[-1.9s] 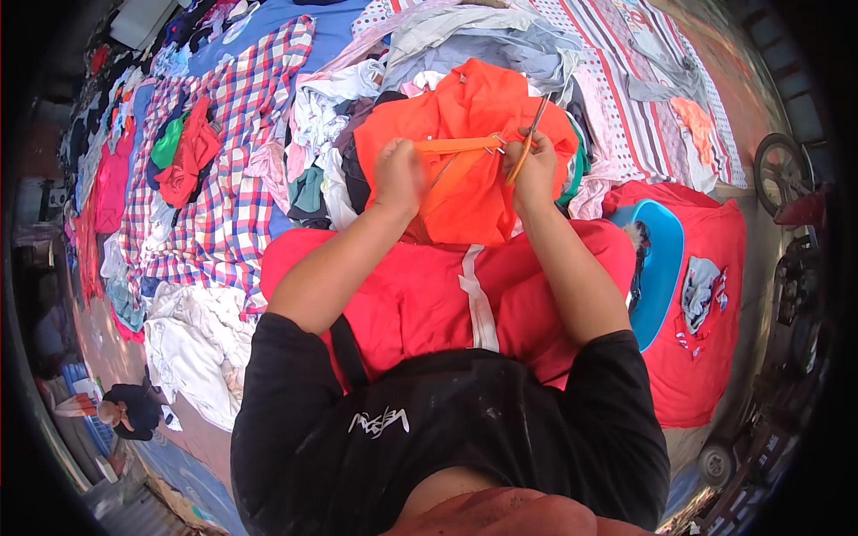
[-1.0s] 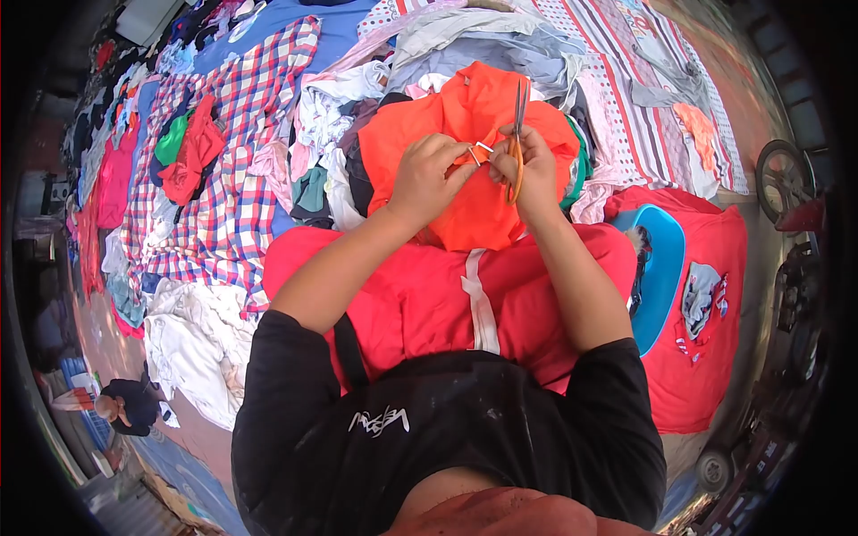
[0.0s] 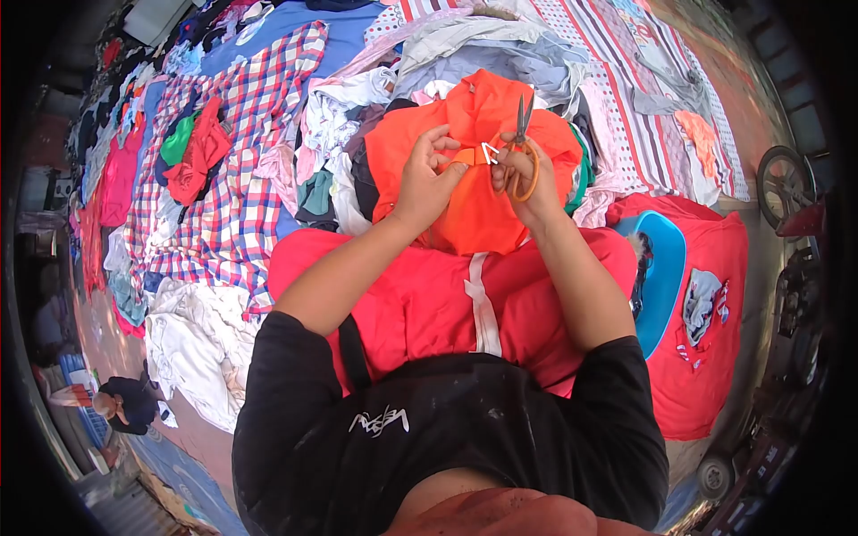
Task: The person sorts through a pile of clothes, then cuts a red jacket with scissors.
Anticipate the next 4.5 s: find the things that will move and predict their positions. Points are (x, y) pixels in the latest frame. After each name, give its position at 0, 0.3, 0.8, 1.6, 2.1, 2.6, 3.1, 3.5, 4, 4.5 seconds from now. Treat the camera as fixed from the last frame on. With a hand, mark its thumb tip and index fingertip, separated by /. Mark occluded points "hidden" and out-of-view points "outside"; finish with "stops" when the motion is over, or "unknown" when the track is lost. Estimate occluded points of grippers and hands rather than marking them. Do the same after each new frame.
orange-handled scissors: (520, 145) (501, 160) (480, 165) (502, 146) (517, 145) (459, 195) (449, 204) (453, 204) (457, 200) (466, 192)
small metal buckle: (489, 154) (469, 169) (462, 169) (452, 168) (440, 154) (420, 157) (416, 164) (418, 161) (423, 160) (441, 171)
left hand: (464, 166)/(457, 136) (474, 178)/(472, 151) (465, 174)/(470, 157) (445, 153)/(455, 148) (435, 143)/(441, 142) (420, 159)/(422, 159) (415, 153)/(419, 158) (417, 148)/(421, 151) (420, 148)/(426, 151) (440, 159)/(443, 165)
right hand: (503, 153)/(505, 138) (486, 173)/(487, 144) (483, 171)/(480, 145) (496, 157)/(506, 131) (499, 151)/(513, 145) (451, 186)/(453, 207) (443, 195)/(439, 214) (447, 198)/(440, 213) (451, 192)/(444, 207) (454, 187)/(456, 203)

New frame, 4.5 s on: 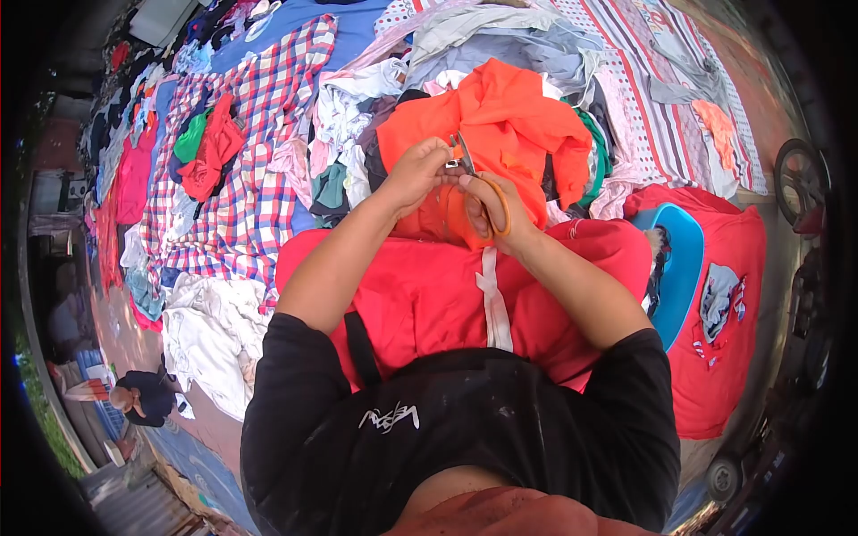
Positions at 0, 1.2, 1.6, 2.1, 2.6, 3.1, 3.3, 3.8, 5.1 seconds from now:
orange-red jacket: (485, 142) (503, 164) (484, 151) (462, 153) (482, 146) (498, 114) (503, 97) (486, 137) (490, 148)
orange-handled scissors: (477, 185) (698, 172) (703, 245) (524, 176) (582, 70) (653, 1) outside (518, 158) (480, 199)
small metal buckle: (452, 163) (674, 163) hidden hidden hidden hidden hidden hidden hidden
left hand: (450, 151)/(453, 157) (461, 150)/(463, 152) (442, 155)/(419, 144) (504, 246)/(518, 231) (489, 218)/(490, 203) (486, 205)/(481, 186) (473, 184)/(472, 163) (456, 193)/(456, 193) (454, 208)/(457, 201)
right hand: (465, 180)/(468, 197) (679, 171)/(685, 163) (697, 226)/(705, 233) (522, 180)/(532, 172) (571, 81)/(576, 67) outside unknown

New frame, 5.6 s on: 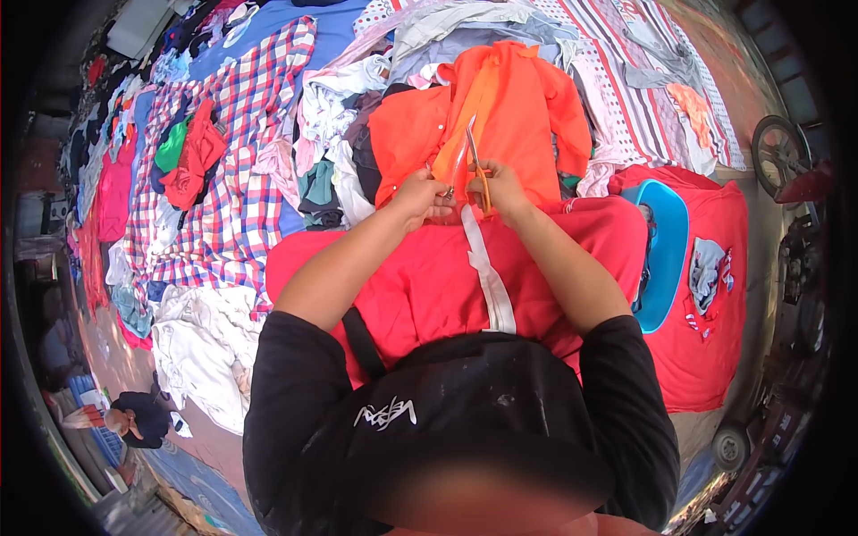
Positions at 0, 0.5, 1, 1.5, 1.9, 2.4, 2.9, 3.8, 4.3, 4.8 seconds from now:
orange-red jacket: (480, 127) (482, 125) (498, 118) (496, 119) (485, 121) (478, 127) (485, 127) stops
orange-handled scissors: (480, 172) (500, 161) (510, 148) (512, 147) (518, 185) (558, 178) (561, 190) (501, 217) stops
left hand: (446, 184)/(444, 180) (437, 165)/(429, 172) (441, 157)/(439, 177) (448, 157)/(482, 175) (458, 160)/(461, 175) (466, 161)/(468, 176) (473, 165)/(477, 172) (480, 173)/(485, 185) (477, 173)/(476, 185) (481, 176)/(477, 187)
right hand: (468, 187)/(469, 172) (485, 173)/(489, 157) (493, 155)/(498, 140) (493, 155)/(500, 140) (510, 192)/(512, 180) (556, 183)/(573, 155) (545, 203)/(559, 215) (490, 214)/(494, 238) stops

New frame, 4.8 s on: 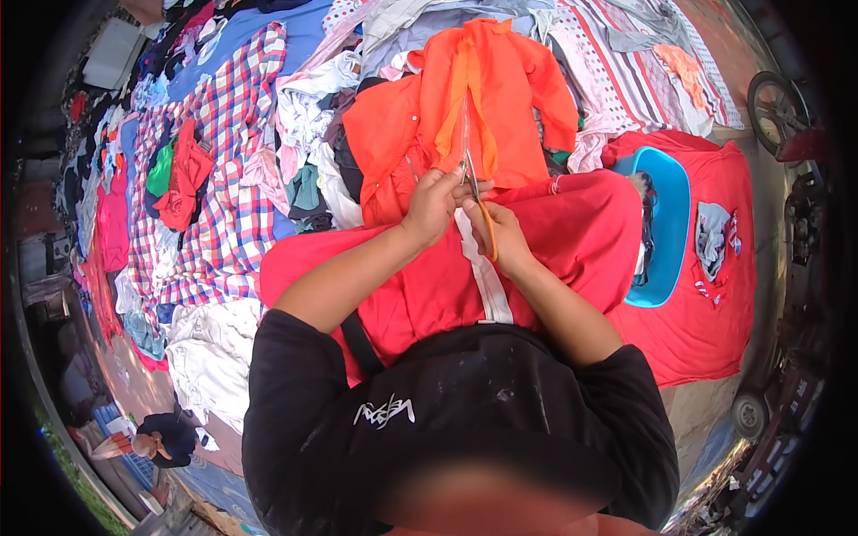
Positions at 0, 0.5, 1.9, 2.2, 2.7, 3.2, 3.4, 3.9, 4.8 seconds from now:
orange-handled scissors: (480, 205) (479, 212) (490, 226) (490, 224) (490, 225) (487, 227) (484, 227) (487, 215) (475, 232)
left hand: (456, 168)/(453, 180) (457, 171)/(468, 182) (454, 162)/(461, 169) (454, 163)/(462, 170) (463, 172)/(462, 181) (462, 175)/(457, 184) (465, 175)/(461, 185) (474, 185)/(470, 198) (443, 163)/(438, 174)
right hand: (467, 202)/(475, 229) (466, 209)/(472, 236) (478, 223)/(484, 251) (479, 220)/(484, 251) (476, 219)/(480, 247) (475, 223)/(477, 252) (474, 222)/(476, 251) (476, 208)/(477, 237) (464, 228)/(471, 255)

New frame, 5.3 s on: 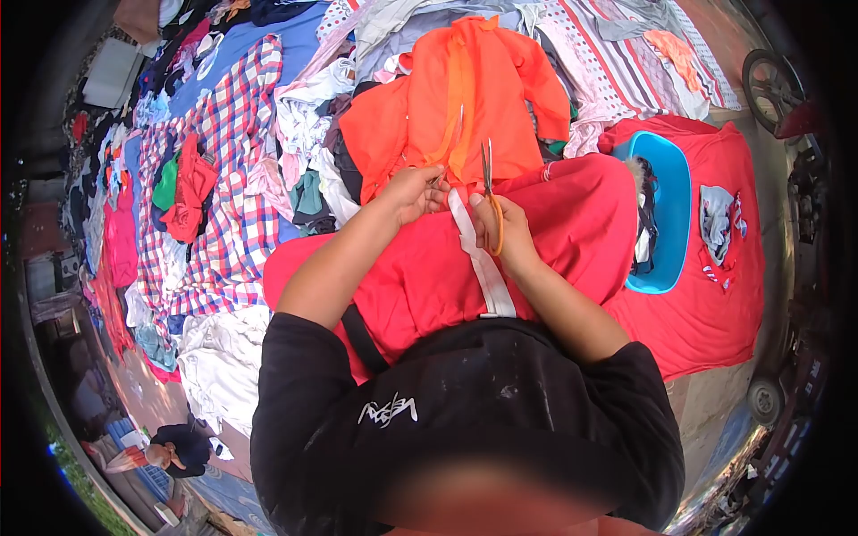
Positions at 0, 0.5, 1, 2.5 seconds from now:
orange-handled scissors: (492, 198) (486, 157) (496, 177) (481, 224)
left hand: (441, 167)/(443, 176) (443, 167)/(444, 178) (440, 166)/(442, 176) (465, 187)/(476, 204)
right hand: (471, 198)/(478, 217) (462, 174)/(471, 173) (474, 183)/(477, 193) (471, 210)/(469, 242)

